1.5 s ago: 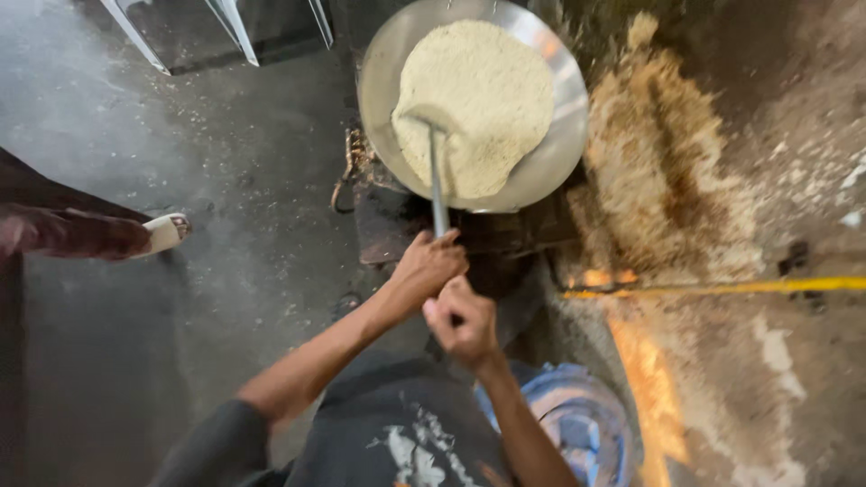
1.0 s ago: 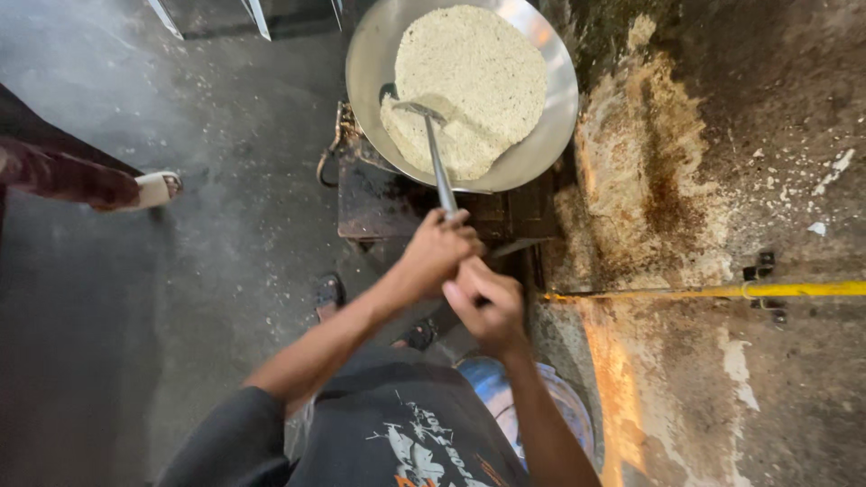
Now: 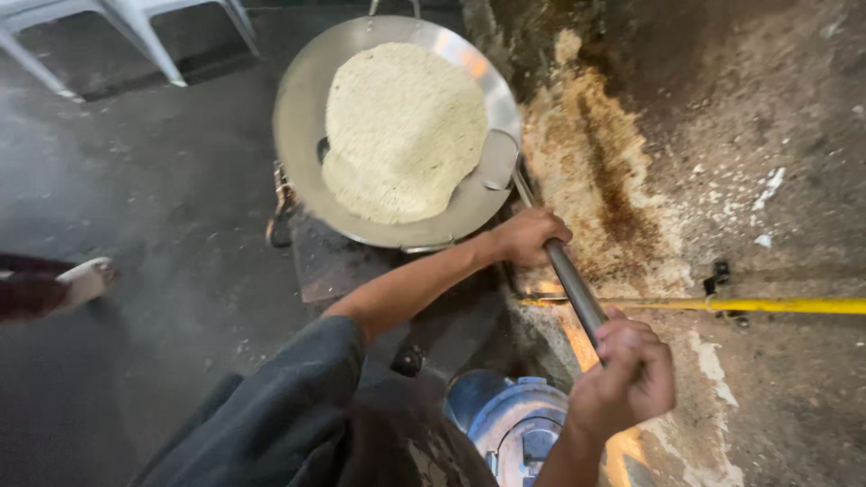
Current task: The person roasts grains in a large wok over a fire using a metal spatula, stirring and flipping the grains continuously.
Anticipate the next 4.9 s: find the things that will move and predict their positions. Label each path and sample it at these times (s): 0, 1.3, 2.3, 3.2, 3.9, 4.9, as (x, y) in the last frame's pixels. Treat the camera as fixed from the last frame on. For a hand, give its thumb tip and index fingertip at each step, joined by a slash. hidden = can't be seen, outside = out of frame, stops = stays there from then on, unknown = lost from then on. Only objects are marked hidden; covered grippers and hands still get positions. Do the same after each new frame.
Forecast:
long metal spatula: (544, 233) (530, 169) (416, 294) (428, 291) (450, 260) (429, 216)
left hand: (559, 256)/(552, 247) (544, 208)/(544, 204) (481, 391)/(473, 371) (484, 364)/(474, 356) (495, 319)/(478, 314) (469, 250)/(468, 237)
right hand: (631, 334)/(614, 348) (625, 248)/(610, 263) (466, 470)/outside (454, 417)/(463, 442) (458, 373)/(470, 394) (531, 304)/(517, 320)

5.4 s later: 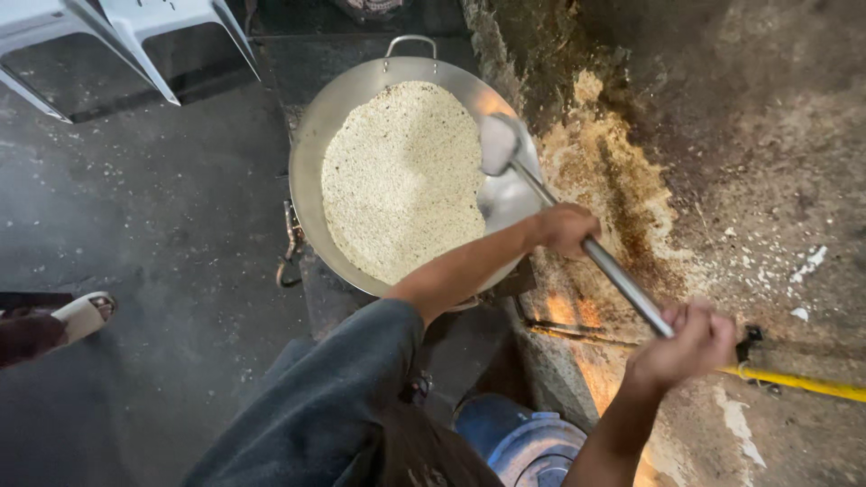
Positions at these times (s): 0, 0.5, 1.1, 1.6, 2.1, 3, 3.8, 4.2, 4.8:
long metal spatula: (562, 216) (459, 254) (391, 367) (370, 264) (340, 256) (352, 279) (365, 289) (262, 390) (339, 347)
left hand: (587, 254)/(588, 245) (490, 284)/(488, 284) (417, 461)/(415, 452) (377, 310)/(374, 307) (349, 304)/(350, 302) (355, 332)/(355, 326) (361, 344)/(359, 334) outside/(282, 480) (373, 418)/(376, 408)
right hand: (700, 304)/(694, 325) (548, 357)/(550, 382) outside (323, 348)/(339, 366) (263, 336)/(278, 361) (262, 359)/(275, 379) (278, 353)/(292, 373) outside outside

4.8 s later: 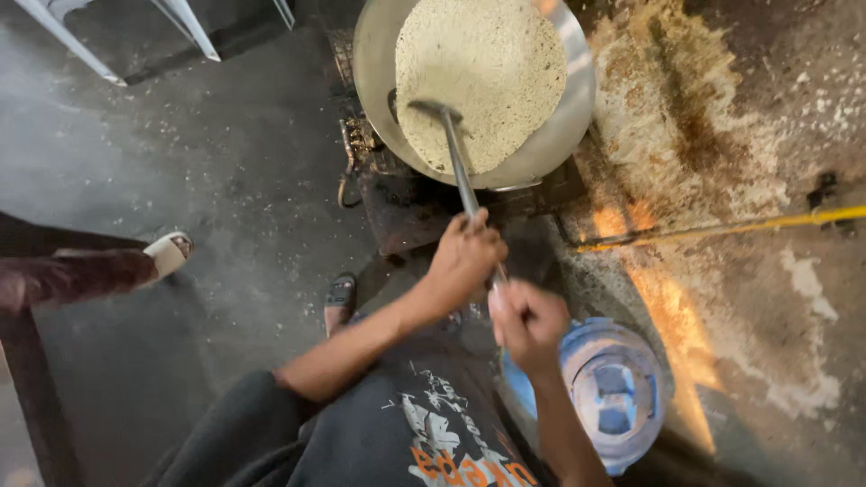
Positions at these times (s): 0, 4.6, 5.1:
long metal spatula: (465, 189) (433, 45) (524, 119)
left hand: (490, 269)/(492, 260) outside/(412, 28) (567, 133)/(546, 137)
right hand: (500, 297)/(515, 326) (690, 254)/(692, 255) (667, 246)/(674, 218)

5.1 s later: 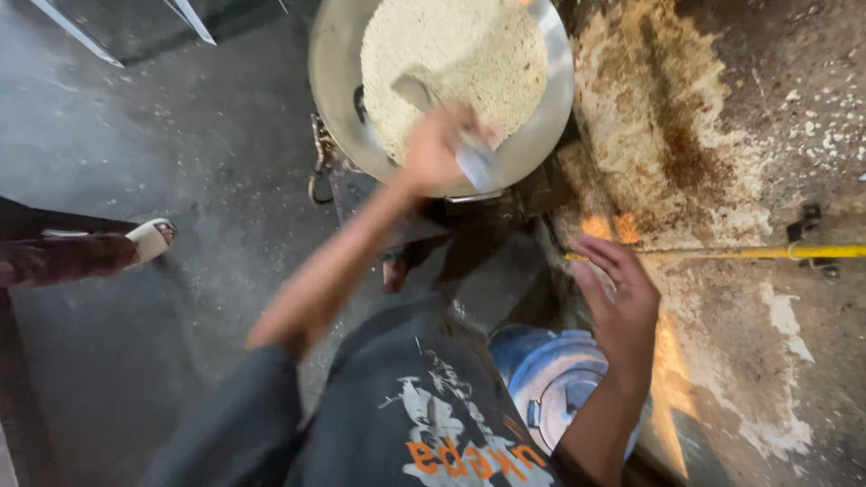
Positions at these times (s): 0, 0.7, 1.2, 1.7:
long metal spatula: (444, 119) (497, 178) (589, 163) (533, 113)
left hand: (489, 136)/(469, 139) (532, 218)/(516, 200) (585, 208)/(594, 196) (537, 151)/(537, 149)
right hand: (575, 270)/(586, 240) (566, 276)/(553, 284) (674, 268)/(653, 275) (602, 184)/(582, 210)

